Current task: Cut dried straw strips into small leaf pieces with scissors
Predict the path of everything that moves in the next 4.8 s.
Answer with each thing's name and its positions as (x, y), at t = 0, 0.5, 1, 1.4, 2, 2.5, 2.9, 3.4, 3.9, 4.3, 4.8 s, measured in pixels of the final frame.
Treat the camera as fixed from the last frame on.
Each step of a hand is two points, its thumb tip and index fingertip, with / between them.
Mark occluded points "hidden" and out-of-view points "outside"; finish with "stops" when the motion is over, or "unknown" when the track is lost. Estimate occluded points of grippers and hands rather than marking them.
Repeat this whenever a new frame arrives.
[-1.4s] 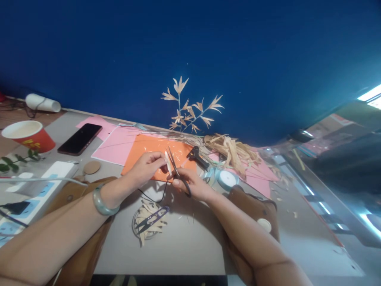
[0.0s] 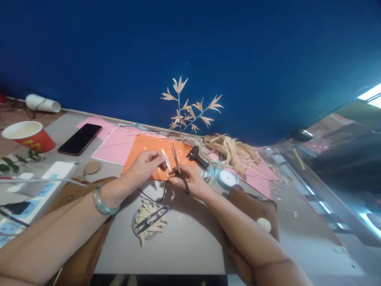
black-handled scissors: (179, 171) (176, 174) (175, 174) (179, 168) (186, 165) (179, 167) (181, 166) (180, 167) (193, 162) (183, 171) (175, 176)
pale dried straw strip: hidden hidden hidden hidden hidden hidden (169, 176) (170, 176) (173, 171) (170, 172) (168, 168)
left hand: (166, 157)/(165, 166) (167, 160)/(166, 167) (167, 160)/(164, 168) (166, 158)/(164, 167) (157, 210)/(151, 211) (164, 201)/(159, 202) (173, 183)/(166, 185) (173, 182)/(167, 183) (175, 170)/(172, 173) (173, 166)/(167, 167) (171, 164)/(166, 168)
right hand: (170, 182)/(171, 176) (167, 187)/(169, 182) (167, 189)/(170, 182) (172, 176)/(174, 174) (184, 174)/(187, 168) (185, 172)/(183, 171) (186, 172)/(184, 170) (184, 172)/(183, 172) (177, 173)/(182, 166) (171, 180)/(175, 174) (166, 189)/(172, 184)

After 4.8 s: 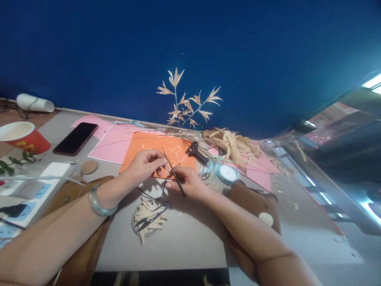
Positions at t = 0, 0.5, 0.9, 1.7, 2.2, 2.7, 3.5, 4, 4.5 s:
black-handled scissors: (174, 172) (173, 173) (173, 172) (187, 163) (186, 164) (175, 174) (173, 173) (191, 159) (188, 161)
pale dried straw strip: (166, 164) (165, 164) (165, 164) (167, 164) (165, 159) (158, 151) (159, 151) (164, 158) (168, 165)
left hand: (168, 160)/(164, 165) (168, 160)/(163, 165) (168, 160)/(164, 164) (169, 161)/(165, 163) (170, 163)/(165, 166) (165, 158)/(162, 160) (166, 158)/(162, 160) (168, 161)/(164, 164) (175, 168)/(176, 165)
right hand: (165, 186)/(171, 180) (164, 187)/(170, 181) (165, 185)/(170, 181) (170, 174)/(176, 166) (171, 174)/(174, 166) (165, 186)/(169, 180) (164, 186)/(168, 183) (171, 171)/(178, 163) (174, 171)/(177, 164)

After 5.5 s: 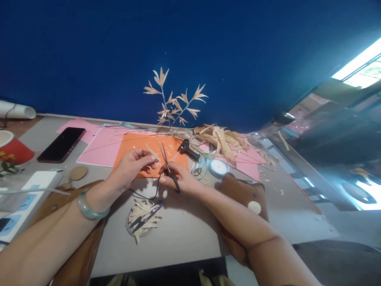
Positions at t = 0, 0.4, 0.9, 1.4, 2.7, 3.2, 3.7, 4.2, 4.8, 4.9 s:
black-handled scissors: (169, 169) (167, 172) (166, 173) (166, 173) (180, 159) (178, 163) (180, 164) (183, 161) (177, 163) (177, 164)
pale dried straw strip: (153, 153) (151, 153) (152, 152) (152, 152) (162, 171) (164, 176) (163, 175) (166, 167) (160, 169) (159, 167)
left hand: (158, 158)/(155, 159) (157, 157)/(155, 159) (156, 159)/(153, 160) (157, 158)/(154, 159) (155, 164)/(158, 164) (158, 170)/(161, 173) (156, 169)/(159, 170) (156, 160)/(156, 159) (161, 165)/(158, 167) (160, 165)/(158, 167)
right hand: (159, 182)/(161, 175) (158, 185)/(161, 181) (157, 186)/(161, 183) (156, 185)/(160, 182) (167, 163)/(170, 164) (162, 174)/(167, 165) (166, 168)/(168, 164) (165, 172)/(172, 161) (161, 177)/(168, 165) (161, 177)/(167, 166)

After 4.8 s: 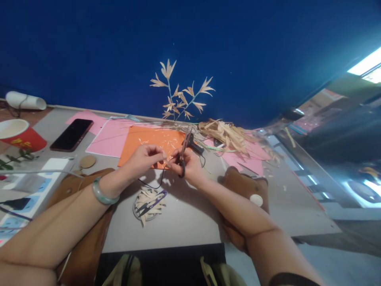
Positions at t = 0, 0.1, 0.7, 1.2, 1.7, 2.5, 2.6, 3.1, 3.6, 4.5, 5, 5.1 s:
black-handled scissors: (183, 154) (182, 155) (174, 158) (171, 159) (167, 160) (172, 159) (175, 161) (196, 178) (198, 177) (193, 181) stops
left hand: (167, 155)/(164, 158) (166, 155)/(164, 157) (161, 194)/(163, 194) (152, 200)/(154, 205) (166, 180)/(162, 183) (163, 145)/(169, 142) (167, 158)/(169, 154) (170, 193)/(167, 184) (175, 179)/(175, 171) (174, 195)/(176, 185) (181, 234)/(179, 221) (181, 236)/(178, 223)
right hand: (166, 167)/(174, 156) (167, 167)/(173, 157) (169, 170)/(170, 162) (169, 169)/(170, 165) (171, 168)/(170, 165) (176, 169)/(177, 164) (178, 169)/(179, 164) (207, 184)/(202, 178) (205, 185)/(201, 176) (201, 180)/(202, 180) (177, 192)/(176, 188) (179, 195)/(176, 188)

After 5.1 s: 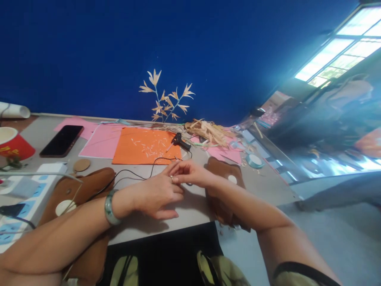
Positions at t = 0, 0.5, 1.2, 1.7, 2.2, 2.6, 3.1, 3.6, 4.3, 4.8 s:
black-handled scissors: (182, 169) (179, 166) (185, 169) (193, 171) (194, 171) (191, 171) (189, 173) (181, 173) stops
left hand: (177, 214)/(174, 206) (175, 229)/(190, 216) (144, 163)/(145, 163) (143, 159)/(145, 159) (142, 153)/(142, 153) (141, 152)/(141, 152) (140, 159)/(142, 157) (140, 160)/(142, 159) (149, 188)/(152, 178) (149, 196)/(150, 184)
right hand: (173, 180)/(170, 176) (173, 185)/(174, 184) (190, 175)/(188, 168) (200, 176)/(199, 172) (203, 175)/(200, 171) (200, 174)/(199, 172) (197, 176)/(196, 174) (153, 197)/(152, 190) (158, 192)/(156, 184) (158, 190)/(156, 185)

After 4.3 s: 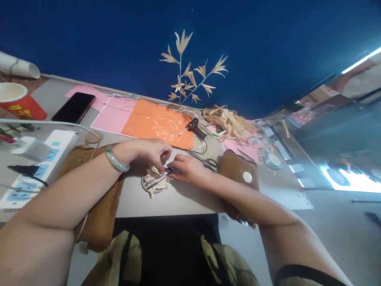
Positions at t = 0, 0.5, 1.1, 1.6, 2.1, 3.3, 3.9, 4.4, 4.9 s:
purple thread snips: (160, 177) (160, 177) (165, 175) (168, 177) (168, 182) (161, 179) stops
orange paper sheet: (160, 125) (160, 125) (160, 125) (160, 125) (160, 125) (159, 123) (161, 117) (162, 116) (163, 114)
left hand: (162, 171)/(165, 162) (161, 179)/(163, 167) (158, 174)/(160, 165) (157, 172)/(158, 171) (154, 172)/(157, 173) (155, 148)/(157, 149) unknown
right hand: (169, 176)/(167, 168) (169, 174)/(167, 169) (177, 172)/(174, 168) (181, 174)/(180, 171) (183, 179)/(181, 176) (179, 160)/(177, 154) (191, 145)/(184, 137) (178, 146)/(174, 144) (163, 143)/(163, 145)

